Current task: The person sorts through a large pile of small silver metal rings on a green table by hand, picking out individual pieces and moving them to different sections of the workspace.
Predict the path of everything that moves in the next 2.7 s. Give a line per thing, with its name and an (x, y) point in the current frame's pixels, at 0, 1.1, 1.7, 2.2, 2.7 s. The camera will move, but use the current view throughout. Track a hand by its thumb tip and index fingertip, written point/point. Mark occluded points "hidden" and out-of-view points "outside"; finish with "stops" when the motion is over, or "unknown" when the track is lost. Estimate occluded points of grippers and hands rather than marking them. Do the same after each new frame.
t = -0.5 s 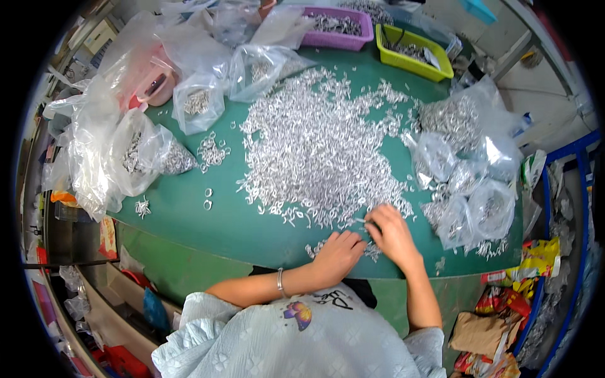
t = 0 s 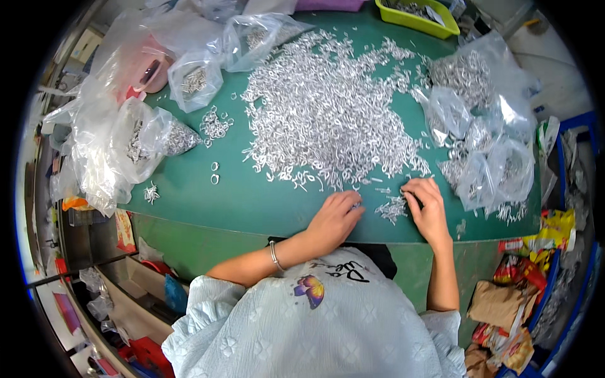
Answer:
small bunch of silver metal pins: (391, 209) (392, 207) (375, 237) (363, 254) (305, 261)
left hand: (355, 220)/(363, 207) (375, 205)/(384, 198) (366, 231)/(387, 247) (370, 242)/(375, 253) (325, 243)/(318, 262)
right hand: (406, 195)/(406, 189) (406, 193)/(405, 185) (378, 245)/(372, 225) (403, 243)/(402, 238) (422, 204)/(417, 199)

